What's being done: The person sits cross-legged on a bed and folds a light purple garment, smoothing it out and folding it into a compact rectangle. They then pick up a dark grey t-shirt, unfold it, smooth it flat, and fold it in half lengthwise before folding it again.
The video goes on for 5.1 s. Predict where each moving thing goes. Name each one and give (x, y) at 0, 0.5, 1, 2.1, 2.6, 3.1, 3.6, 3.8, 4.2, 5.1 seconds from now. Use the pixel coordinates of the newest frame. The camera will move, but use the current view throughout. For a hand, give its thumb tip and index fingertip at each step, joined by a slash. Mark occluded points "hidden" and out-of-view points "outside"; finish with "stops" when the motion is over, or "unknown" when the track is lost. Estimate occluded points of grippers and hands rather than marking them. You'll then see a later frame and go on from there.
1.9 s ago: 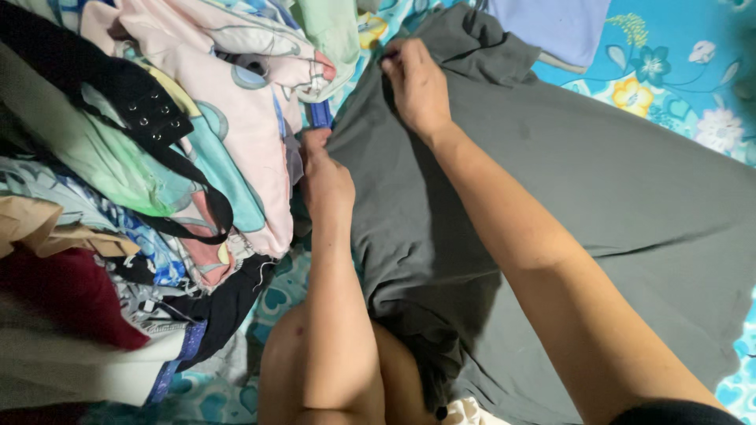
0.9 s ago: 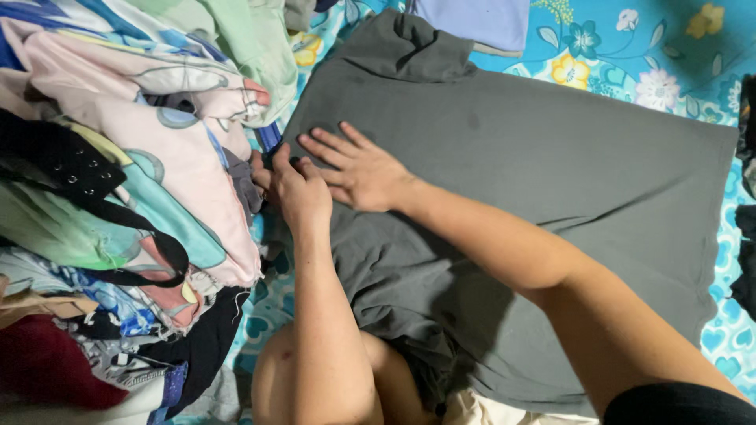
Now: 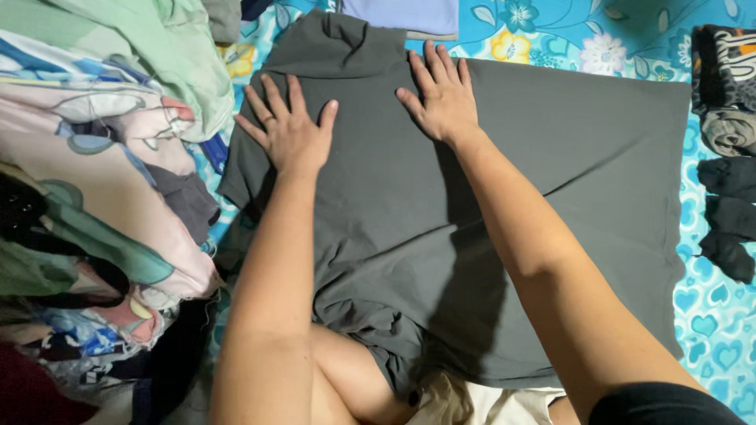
dark grey t-shirt: (449, 213) (464, 212) (457, 221) (442, 209) (476, 228) (491, 237) (487, 238) (479, 236) (464, 224) (447, 206)
left hand: (336, 108)/(295, 79) (333, 113)/(286, 77) (396, 183)/(372, 147) (471, 348)/(474, 311) (434, 396)/(441, 377) outside/(464, 413) outside outside outside/(461, 417) (501, 258)/(501, 222)
right hand: (396, 96)/(412, 54) (462, 104)/(489, 62) (501, 174)/(514, 135) (627, 293)/(653, 279) (642, 332)/(656, 329) (649, 382)/(658, 339) (663, 391)/(663, 368) (656, 379)/(656, 357) (641, 376)/(652, 356) (653, 262)/(647, 254)

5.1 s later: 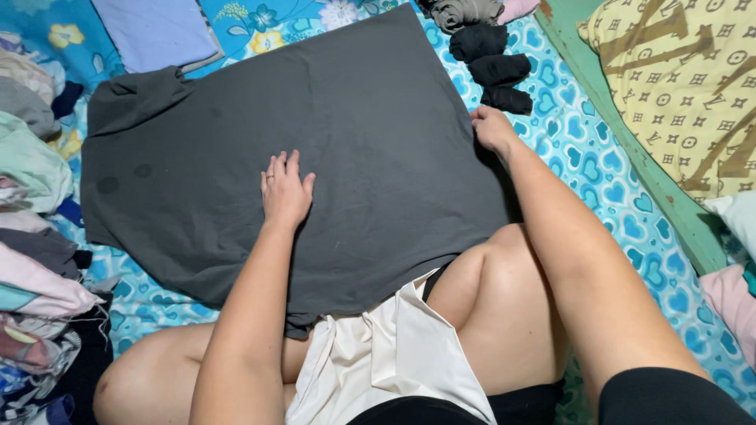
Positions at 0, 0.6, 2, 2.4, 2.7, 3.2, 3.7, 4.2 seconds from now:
dark grey t-shirt: (301, 171) (293, 163) (287, 158) (302, 184) stops
left hand: (311, 176)/(294, 152) (304, 179)/(286, 160) (323, 129)/(299, 109) (282, 163)/(248, 144) (205, 178)/(166, 173) (215, 159)/(179, 147) (248, 127)/(233, 109) (226, 87)/(202, 68)
right hand: (472, 122)/(467, 119) (475, 112)/(480, 115) (450, 54)/(457, 47) (344, 129)/(349, 95) (420, 90)/(444, 63) (310, 121)/(316, 85) (260, 123)/(256, 93) (292, 51)/(300, 17)

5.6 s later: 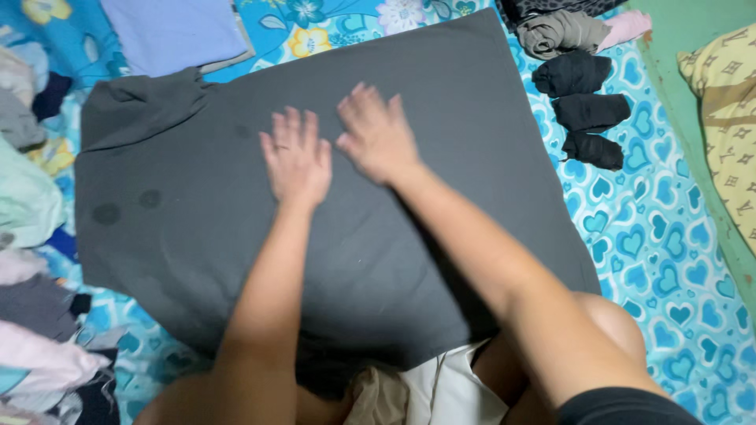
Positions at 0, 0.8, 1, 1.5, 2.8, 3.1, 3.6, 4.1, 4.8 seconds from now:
dark grey t-shirt: (337, 207) (337, 207) (337, 207) (363, 180) (352, 215) (350, 218) (355, 218) (362, 216) (331, 192)
left hand: (326, 142)/(308, 112) (266, 260)/(221, 235) (244, 272)/(199, 249) (197, 283)/(176, 280) (185, 285)/(190, 285) (150, 290)/(140, 286) (137, 288)/(117, 282) (133, 252)/(127, 258) (102, 242)/(92, 238)
right hand: (344, 143)/(348, 104) (512, 202)/(549, 181) (503, 207)/(539, 183) (357, 295)/(361, 258) (255, 350)/(257, 335) (208, 414)/(215, 394) (192, 359)/(212, 352) (119, 172)/(113, 159) (122, 204)/(106, 172)

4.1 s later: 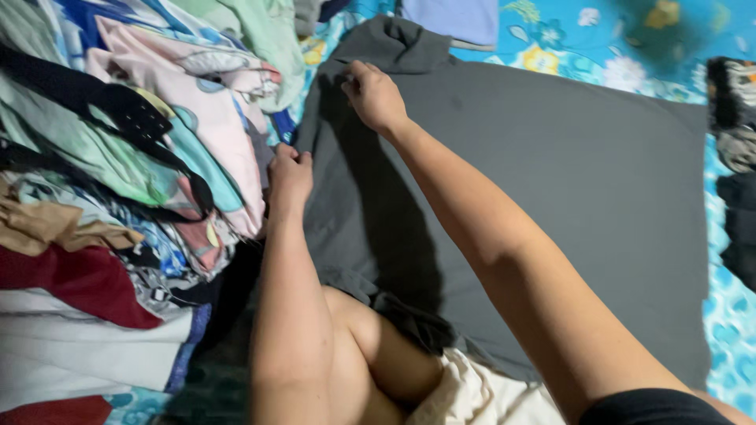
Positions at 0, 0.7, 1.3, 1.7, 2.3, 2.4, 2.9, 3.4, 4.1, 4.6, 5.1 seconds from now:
dark grey t-shirt: (496, 213) (479, 178) (486, 200) (481, 198) (485, 204) (485, 204) (485, 204) (491, 162) (496, 227) (489, 234) (489, 239)
left hand: (307, 152)/(294, 155) (287, 133)/(278, 127) (277, 140)/(272, 141) (277, 134)/(264, 133) (430, 169)/(411, 134) (413, 165)/(391, 130) (395, 114)/(364, 85) (496, 46)/(493, 16) (432, 187)/(441, 181) (426, 225)/(429, 223) (474, 248)/(467, 226)
right hand: (347, 85)/(347, 74) (330, 110)/(335, 81) (303, 140)/(300, 100) (313, 145)/(312, 103) (410, 175)/(408, 142) (458, 154)/(472, 123) (570, 121)/(593, 97) unknown

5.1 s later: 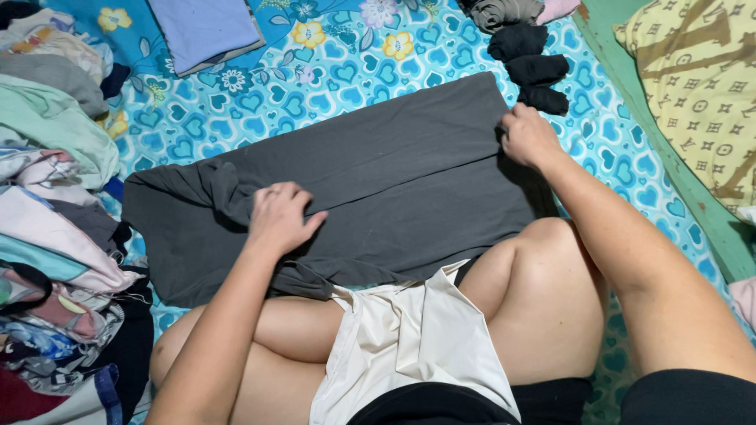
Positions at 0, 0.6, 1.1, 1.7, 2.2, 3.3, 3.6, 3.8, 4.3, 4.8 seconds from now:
dark grey t-shirt: (337, 198) (320, 210) (323, 198) (323, 198) (323, 198) (328, 197) (325, 199) (318, 205) (313, 208) (322, 203)
left hand: (320, 213)/(308, 198) (291, 140)/(282, 138) (323, 140)/(302, 123) (319, 158)/(287, 138) (309, 159)/(278, 141) (193, 231)/(178, 220) (186, 259)/(167, 257) (189, 248)/(163, 245) (154, 271)/(140, 265) (184, 292)/(188, 280)
right hand: (505, 135)/(502, 125) (476, 61)/(482, 68) (443, 71)/(457, 55) (463, 94)/(486, 70) (385, 119)/(399, 85) (285, 178)/(292, 142) (284, 176)/(292, 140) (251, 199)/(258, 171) (239, 257)/(240, 246) (273, 252)/(266, 248)

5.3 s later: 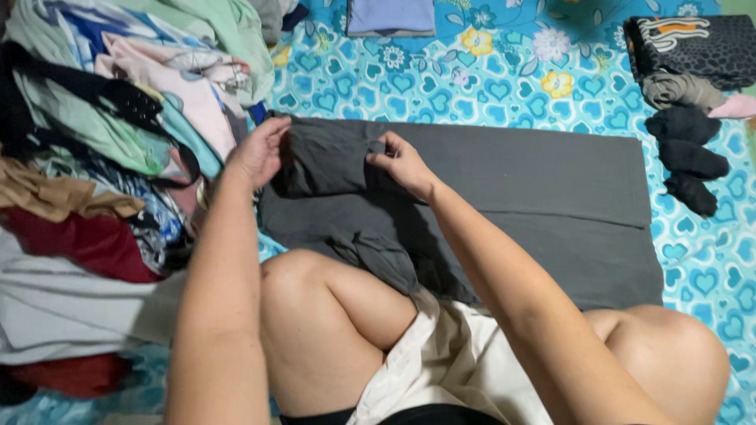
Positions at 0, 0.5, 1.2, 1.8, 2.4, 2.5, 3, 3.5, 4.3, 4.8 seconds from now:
dark grey t-shirt: (455, 207) (458, 203) (453, 202) (451, 206) (461, 206) (461, 206) (425, 195) (456, 194) (468, 196) (464, 196)
left hand: (287, 124)/(306, 130) (302, 136)/(291, 138) (272, 108)/(261, 116) (345, 155)/(326, 126) (340, 151)/(314, 123) (336, 147)/(306, 122) (449, 272)/(444, 255) (436, 280)/(444, 265) (432, 290)/(439, 278) (437, 285)/(440, 277)
right hand: (369, 161)/(374, 151) (382, 141)/(382, 131) (373, 147)/(378, 128) (387, 143)/(385, 142) (342, 168)/(355, 134) (354, 169)/(365, 137) (631, 288)/(647, 276) (647, 295)/(651, 288) (675, 298)/(678, 291) (665, 319)/(655, 298)

